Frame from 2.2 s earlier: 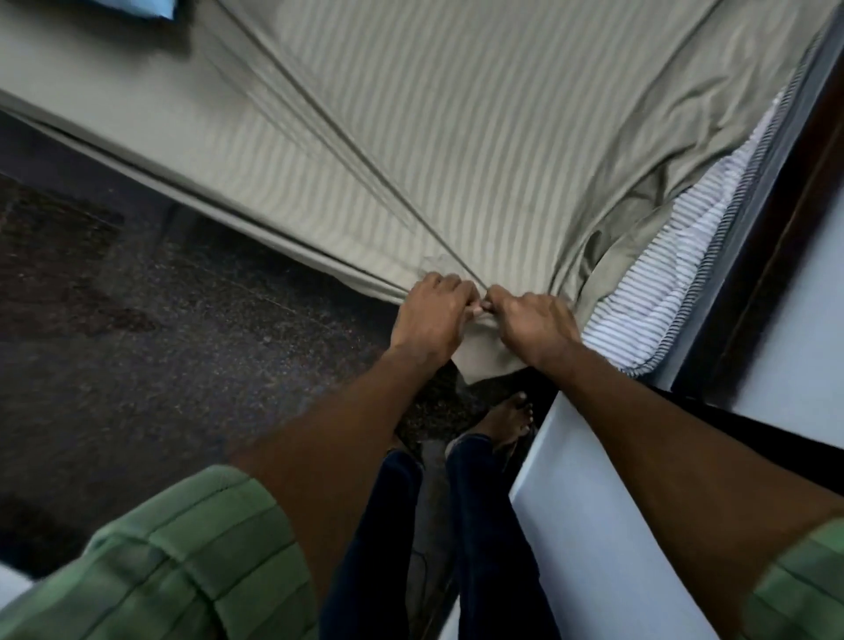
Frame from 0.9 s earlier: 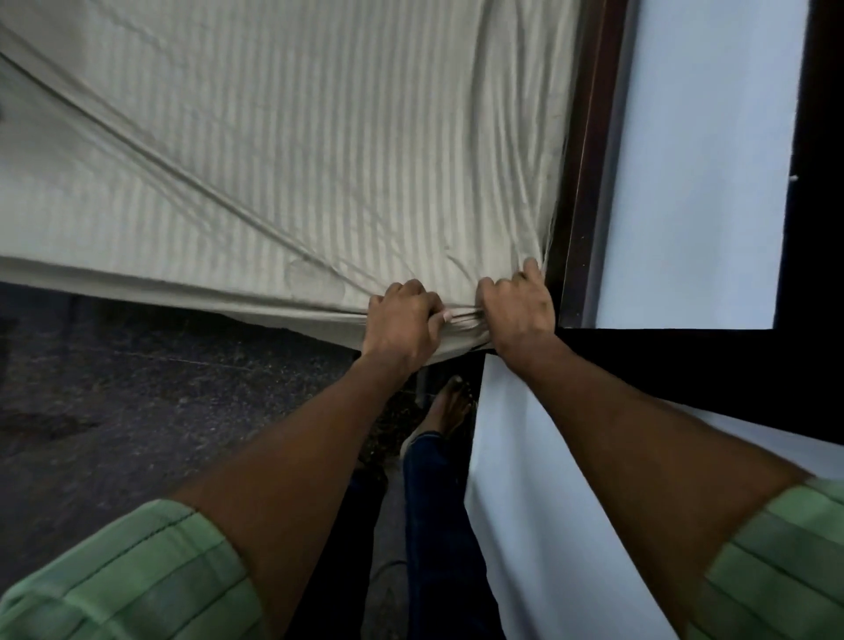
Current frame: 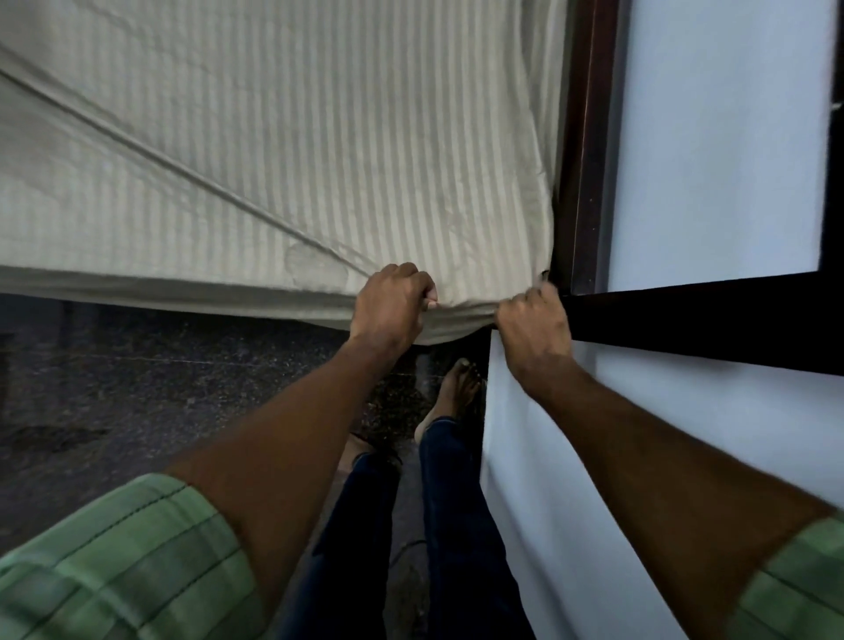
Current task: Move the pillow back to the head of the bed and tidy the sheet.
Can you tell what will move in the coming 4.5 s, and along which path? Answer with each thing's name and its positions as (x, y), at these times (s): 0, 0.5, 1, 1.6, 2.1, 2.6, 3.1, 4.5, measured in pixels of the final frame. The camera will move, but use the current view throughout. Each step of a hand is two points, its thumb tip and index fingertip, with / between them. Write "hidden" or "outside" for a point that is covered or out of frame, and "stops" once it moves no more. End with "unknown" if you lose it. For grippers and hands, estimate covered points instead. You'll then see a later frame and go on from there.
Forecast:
grey-green striped bed sheet: (303, 158) (337, 203) (330, 203) (341, 215) (337, 214) (347, 226) (358, 228) (348, 220)
left hand: (418, 301)/(427, 299) (413, 344)/(419, 345) (404, 340)/(410, 340) (348, 293)/(381, 284) (353, 309)/(392, 312) (356, 310)/(396, 309) (357, 289)/(401, 278) (351, 302)/(394, 301)
right hand: (518, 327)/(509, 323) (468, 324)/(460, 319) (467, 359)/(466, 358) (483, 313)/(466, 309) (464, 325)/(452, 315) (478, 328)/(480, 329) (492, 315)/(478, 296) (478, 293)/(461, 295)

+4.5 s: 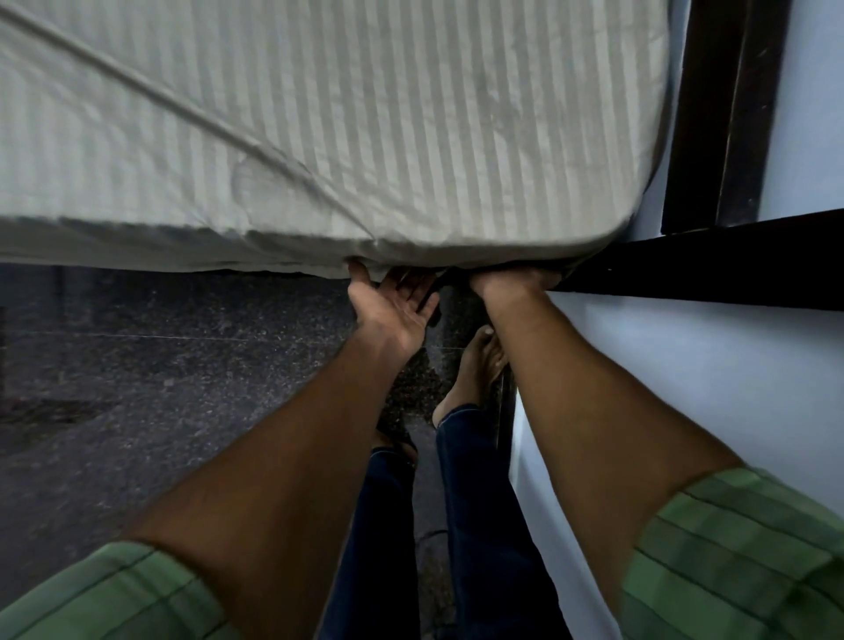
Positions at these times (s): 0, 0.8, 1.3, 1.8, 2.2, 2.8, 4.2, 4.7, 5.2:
grey-green striped bed sheet: (343, 135) (292, 115) (283, 133) (288, 118) (263, 97) (152, 73) (157, 126) (127, 121) (106, 110)
left hand: (353, 255)/(411, 253) (305, 287)/(317, 283) (272, 280)/(292, 277) (208, 231)/(256, 214) (231, 266)/(264, 262) (114, 248)/(112, 251) (117, 262)/(110, 271) (45, 241)/(120, 238) (36, 228)/(116, 223)
right hand: (527, 238)/(500, 244) (364, 269)/(359, 266) (366, 275)/(361, 269) (339, 240)/(371, 258) (354, 277)/(341, 262) (209, 259)/(199, 261) (196, 269)/(187, 269) (233, 269)/(232, 259) (260, 244)/(221, 203)

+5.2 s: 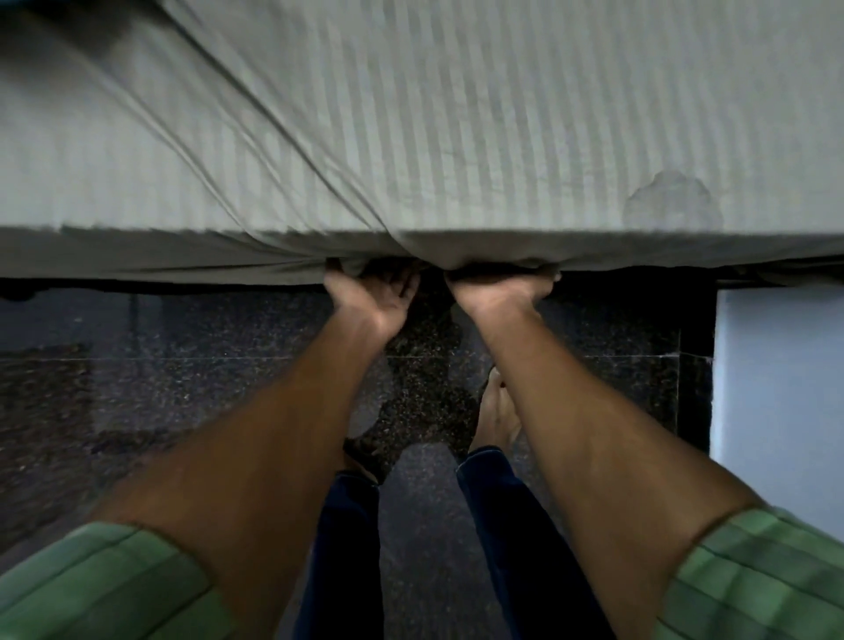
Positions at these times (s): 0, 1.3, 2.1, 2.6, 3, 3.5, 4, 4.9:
grey-green striped bed sheet: (422, 137) (268, 124) (261, 154) (235, 149) (223, 133) outside (70, 133) outside
left hand: (341, 252)/(388, 245) (185, 266)/(201, 273) (197, 270)/(193, 280) (130, 232)/(176, 210) (129, 276)/(163, 271) outside outside outside
right hand: (555, 255)/(499, 219) (294, 274)/(285, 271) (259, 269)/(252, 278) (310, 247)/(287, 218) (261, 283)/(254, 268) (44, 248)/(18, 245) (46, 260)/(77, 270) (39, 261)/(52, 273)

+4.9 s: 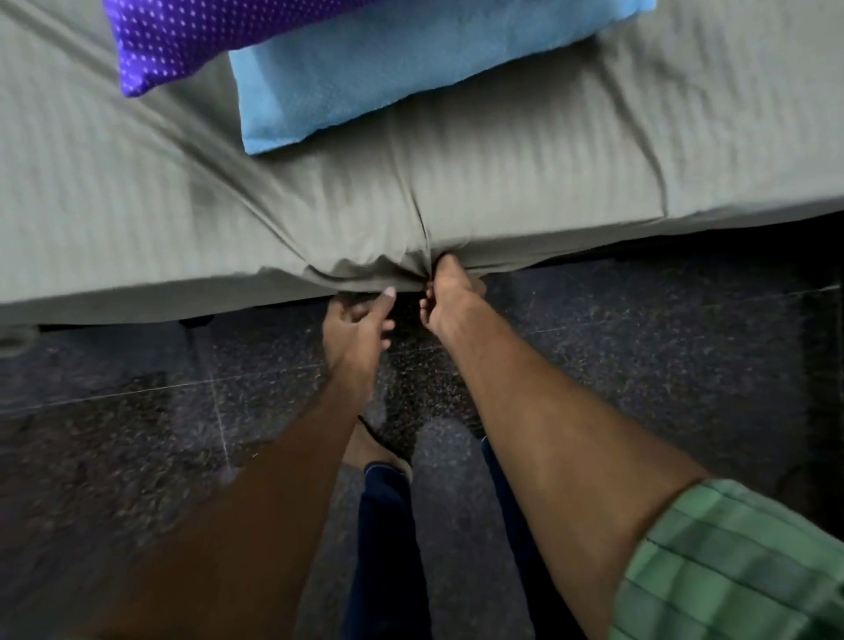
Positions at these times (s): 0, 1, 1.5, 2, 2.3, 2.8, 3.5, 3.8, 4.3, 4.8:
grey-green striped bed sheet: (422, 172) (425, 160) (430, 175) (393, 167) (341, 171) (158, 165) (139, 183) (140, 181) (6, 180) (14, 188)
left hand: (389, 293)/(378, 300) (387, 289)/(399, 292) (370, 260)/(397, 238) (372, 266)/(398, 233) (367, 267)/(397, 253) (205, 295)/(206, 291) (187, 315)/(205, 340) (162, 319)/(169, 317) (43, 311)/(70, 315) (17, 324)/(38, 333)
right hand: (434, 265)/(431, 275) (487, 284)/(484, 277) (542, 228)/(509, 215) (556, 239)/(511, 214) (561, 233)/(520, 216) (267, 285)/(249, 289) (238, 306)/(227, 314) (230, 309)/(218, 321) (105, 308)/(90, 316) (72, 329)/(69, 335)

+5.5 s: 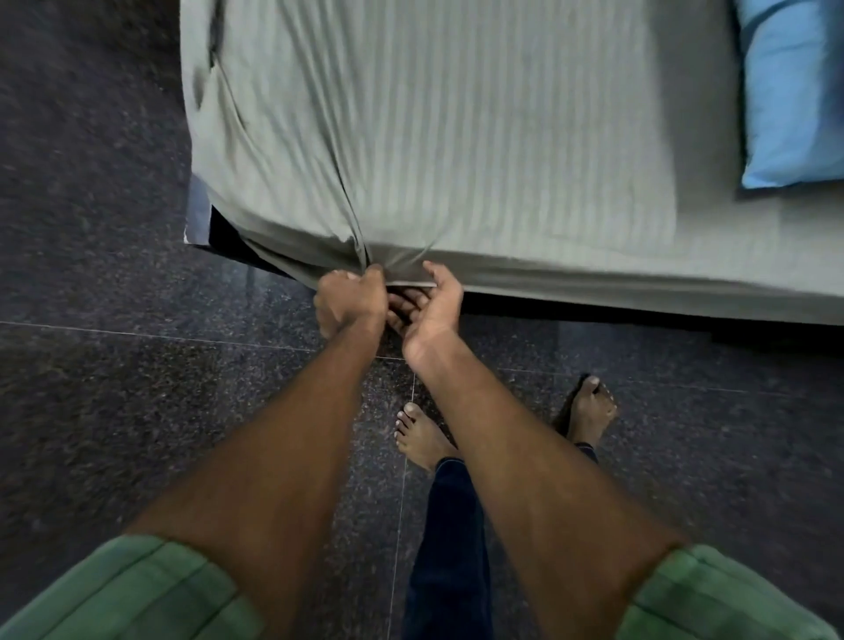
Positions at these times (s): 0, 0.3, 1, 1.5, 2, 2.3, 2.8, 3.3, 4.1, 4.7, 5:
grey-green striped bed sheet: (488, 152) (485, 153) (466, 151) (471, 170) (509, 191) (537, 203) (533, 203) (528, 192) (482, 156) (463, 150) (456, 163)
left hand: (373, 265)/(371, 283) (361, 254)/(359, 265) (286, 254)/(296, 271) (378, 289)/(395, 288) (493, 278)/(506, 269) (516, 283)/(513, 288) (491, 288)/(489, 286) (489, 264)/(512, 249) (338, 290)/(341, 288) (307, 253)/(312, 268) (309, 249)/(313, 267)
right hand: (415, 266)/(399, 279) (417, 279)/(405, 274) (330, 264)/(324, 264) (506, 303)/(498, 300) (596, 291)/(583, 280) (588, 287)/(582, 276) (611, 284)/(583, 265) (636, 278)/(593, 251) (414, 295)/(402, 296) (368, 279)/(358, 280) (366, 273)/(364, 273)

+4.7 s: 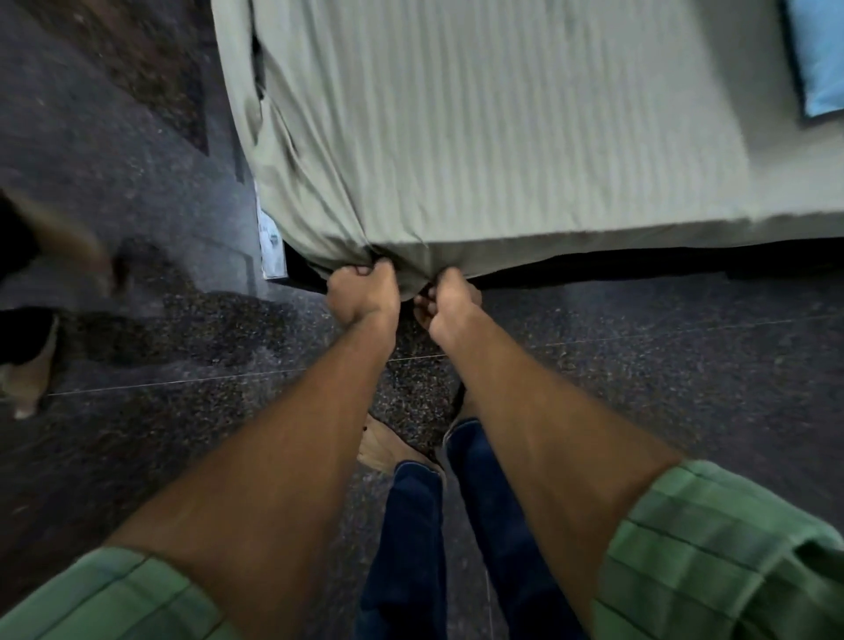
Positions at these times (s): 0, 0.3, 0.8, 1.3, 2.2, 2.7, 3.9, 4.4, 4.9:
grey-green striped bed sheet: (521, 132) (505, 147) (511, 132) (519, 23) outside outside outside outside outside
left hand: (380, 266)/(381, 280) (373, 262)/(376, 279) (420, 273)/(442, 266) (273, 231)/(273, 250) (237, 135)/(263, 139) (224, 157)/(258, 163) (233, 130)/(259, 141) (215, 30)/(259, 10) outside/(247, 2)
right hand: (434, 281)/(427, 283) (426, 275)/(422, 275) (457, 263)/(442, 266) (342, 260)/(334, 268) (282, 184)/(284, 173) (222, 217)/(255, 193) (255, 146)/(286, 165) (224, 53)/(263, 48) (246, 21)/(263, 40)

